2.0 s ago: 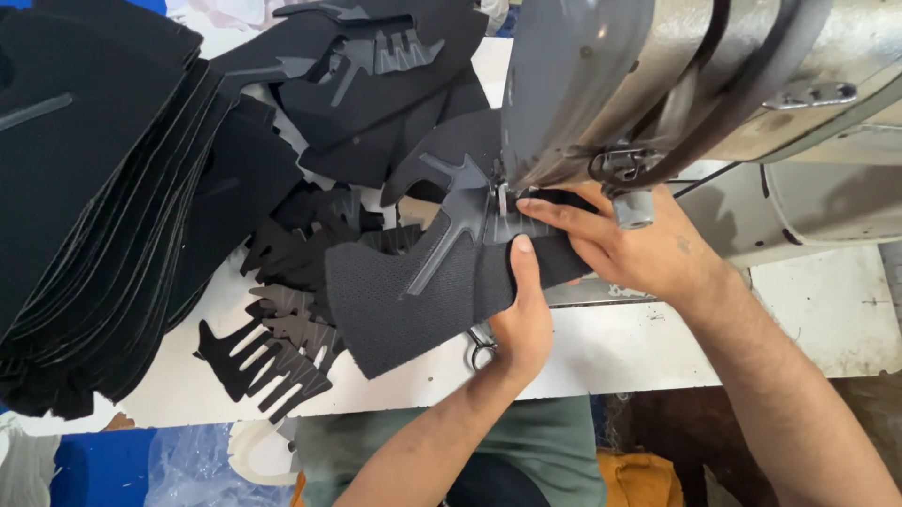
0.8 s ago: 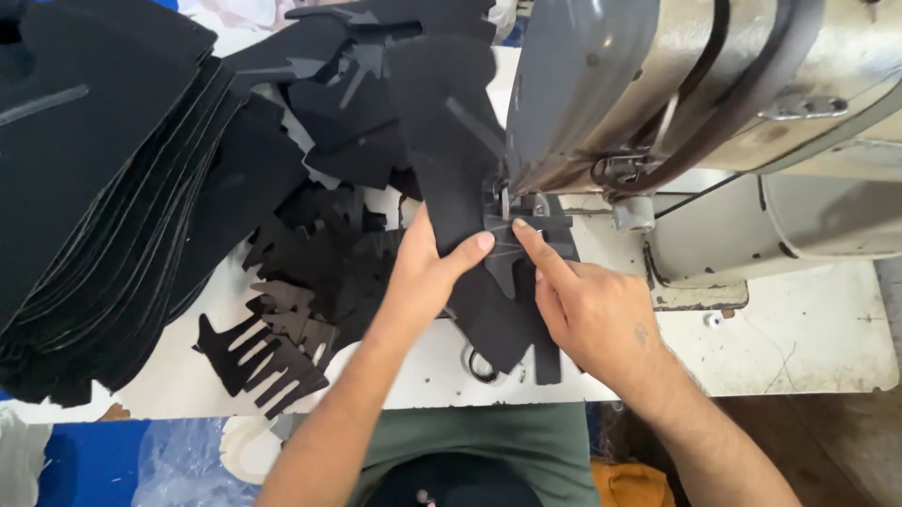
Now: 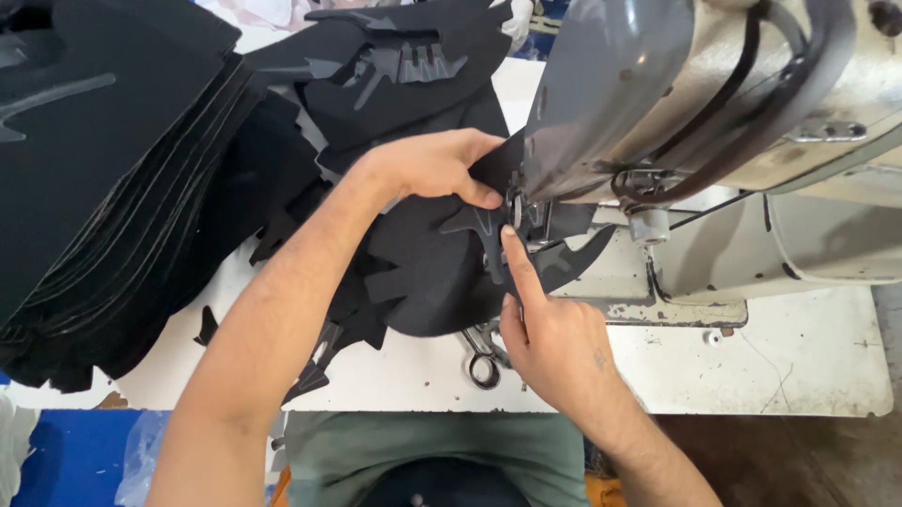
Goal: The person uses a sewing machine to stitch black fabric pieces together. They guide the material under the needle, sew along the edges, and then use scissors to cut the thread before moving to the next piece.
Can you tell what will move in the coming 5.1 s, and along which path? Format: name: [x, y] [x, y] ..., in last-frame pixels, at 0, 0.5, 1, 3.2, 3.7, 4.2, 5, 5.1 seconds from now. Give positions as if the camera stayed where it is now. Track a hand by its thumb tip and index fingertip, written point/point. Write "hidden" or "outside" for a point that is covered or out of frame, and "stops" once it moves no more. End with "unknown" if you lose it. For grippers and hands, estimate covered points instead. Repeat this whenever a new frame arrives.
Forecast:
black fabric shoe upper with gray overlay: [482, 232] [495, 232] [507, 239] [520, 239] stops
left hand: [495, 211]/[523, 182] [503, 212]/[501, 153] [511, 262]/[505, 227] [504, 250]/[502, 236] [502, 254]/[503, 237] [503, 251]/[503, 254] [517, 266]/[514, 226] [519, 251]/[509, 223]
right hand: [510, 303]/[513, 228] [568, 287]/[561, 250] [568, 260]/[532, 232] [743, 310]/[727, 289] unknown

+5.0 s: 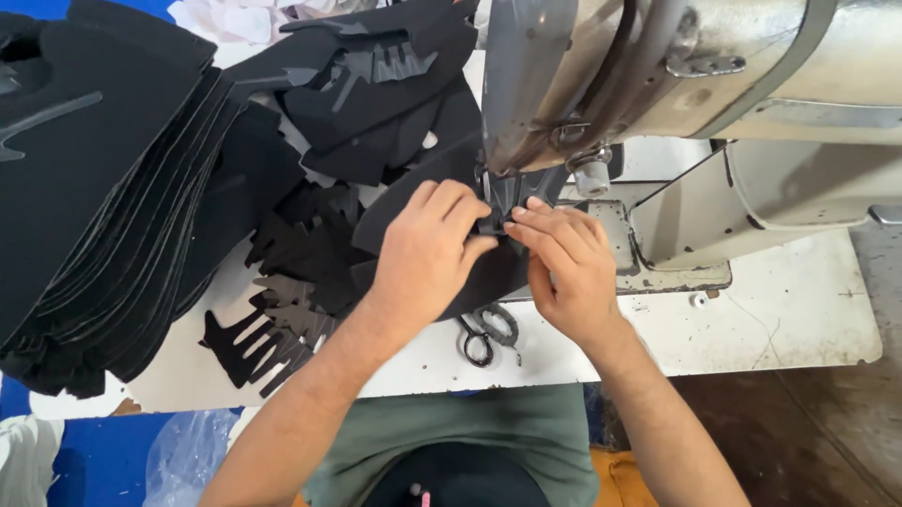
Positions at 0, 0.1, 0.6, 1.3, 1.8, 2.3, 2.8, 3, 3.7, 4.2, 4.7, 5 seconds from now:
left hand: [491, 248]/[483, 210] [491, 233]/[478, 207] [478, 224]/[484, 210] [483, 229]/[484, 222] [491, 231]/[488, 209] [485, 231]/[490, 206] [481, 226]/[486, 211] [485, 226]/[483, 221] [484, 234]/[483, 224] stops

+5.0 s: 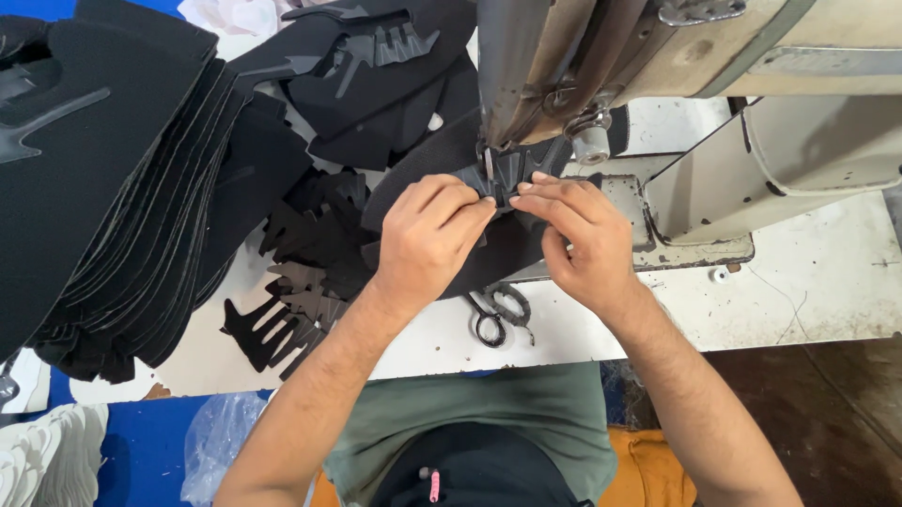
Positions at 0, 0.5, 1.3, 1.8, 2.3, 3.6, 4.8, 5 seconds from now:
black fabric shoe upper with gray overlay: [502, 211] [500, 210] [486, 223] [469, 203] [472, 204] [469, 195] [480, 186] [477, 187]
left hand: [490, 214]/[487, 204] [485, 211]/[483, 202] [468, 226]/[476, 210] [472, 177]/[458, 146] [475, 174]/[467, 139] [472, 160]/[458, 132] [465, 195]/[453, 179] [465, 195]/[458, 181]
right hand: [559, 225]/[521, 200] [559, 224]/[520, 200] [546, 234]/[494, 208] [542, 224]/[489, 198] [542, 222]/[491, 191] [557, 243]/[525, 199] [683, 210]/[696, 175] [838, 217]/outside

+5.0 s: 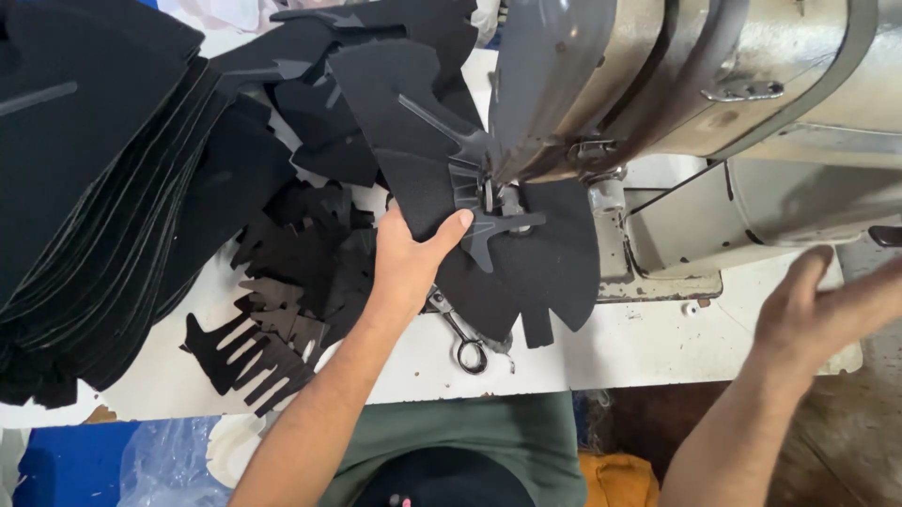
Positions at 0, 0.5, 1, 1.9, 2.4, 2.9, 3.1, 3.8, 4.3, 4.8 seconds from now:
black fabric shoe upper with gray overlay: [476, 208] [474, 206] [473, 205] [479, 224] [479, 225] [481, 224] [480, 225] [465, 225] [466, 230] [468, 235]
left hand: [465, 216]/[458, 200] [470, 219]/[463, 206] [470, 219]/[466, 205] [463, 219]/[460, 195] [484, 239]/[471, 204] [483, 226]/[471, 203] [487, 238]/[472, 205] [474, 182]/[464, 179] [473, 197]/[465, 181] [472, 195]/[463, 192]
right hand: [817, 263]/[893, 232] [807, 265]/[882, 233] [796, 269]/[879, 226] [479, 300]/[467, 272] [490, 302]/[476, 285] [499, 280]/[493, 242] [500, 277]/[493, 247] [498, 261]/[480, 223] [499, 260]/[481, 214] [492, 271]/[487, 241]

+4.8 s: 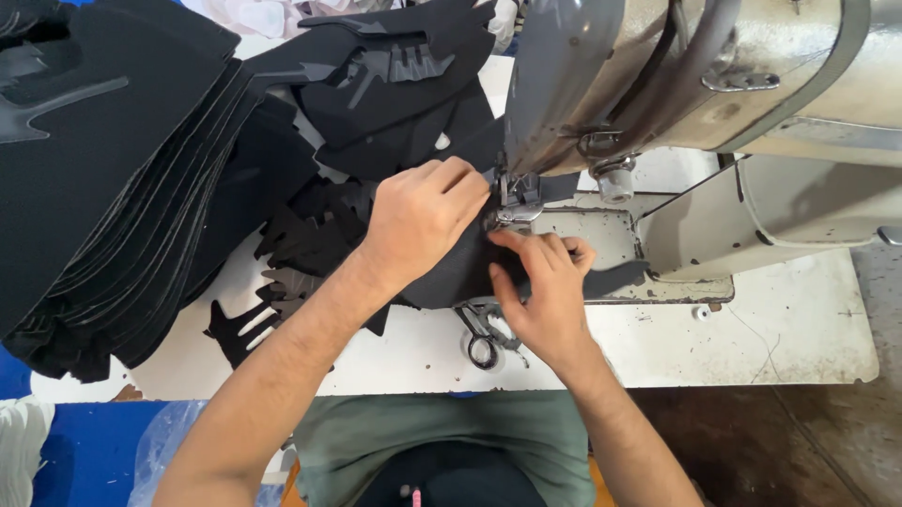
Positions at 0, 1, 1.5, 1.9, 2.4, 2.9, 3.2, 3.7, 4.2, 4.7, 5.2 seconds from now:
black fabric shoe upper with gray overlay: [479, 232] [492, 239] [493, 241] [483, 236] [471, 223] [482, 203] [487, 204] [483, 200] stops
left hand: [484, 194]/[475, 192] [479, 230]/[484, 217] [482, 222]/[478, 222] [471, 216]/[481, 207] [469, 191]/[468, 165] [495, 228]/[464, 220] [498, 226]/[474, 231] [499, 227]/[474, 224] [489, 221]/[482, 206] [489, 226]/[488, 213] [490, 227]/[487, 214]
right hand: [500, 269]/[497, 239] [514, 253]/[510, 243] [514, 254]/[505, 244] [519, 254]/[509, 232] [516, 261]/[495, 220] [549, 245]/[532, 218] [537, 223]/[537, 211] [521, 213]/[538, 202] [518, 211]/[533, 204] [526, 217]/[525, 208] [521, 219]/[524, 215]

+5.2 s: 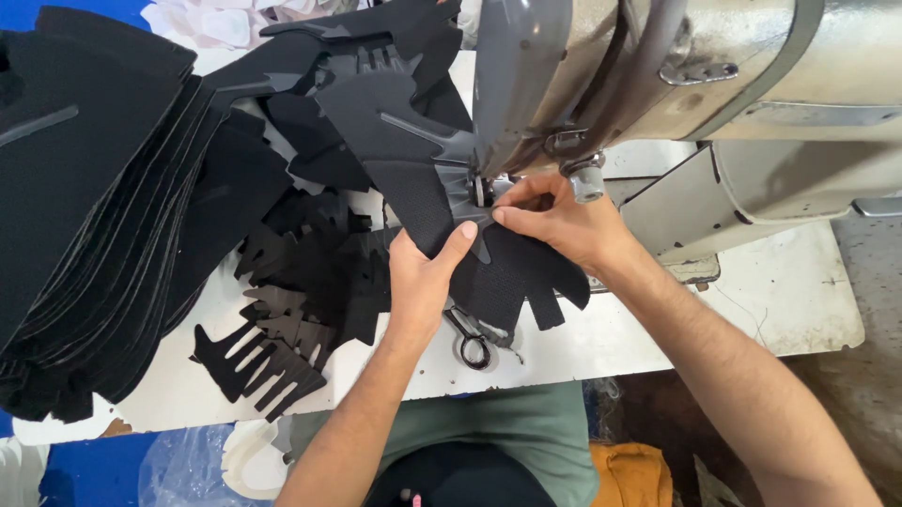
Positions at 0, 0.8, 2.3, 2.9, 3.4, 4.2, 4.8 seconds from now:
left hand: [469, 228]/[466, 214] [469, 228]/[463, 212] [470, 218]/[461, 205] [436, 198]/[442, 191] [478, 228]/[461, 216] [482, 225]/[479, 217] [460, 212]/[457, 196]
right hand: [501, 217]/[504, 212] [503, 217]/[505, 209] [535, 248]/[492, 215] [542, 250]/[495, 208] [576, 210]/[498, 193] [570, 190]/[502, 185] [563, 250]/[504, 198]

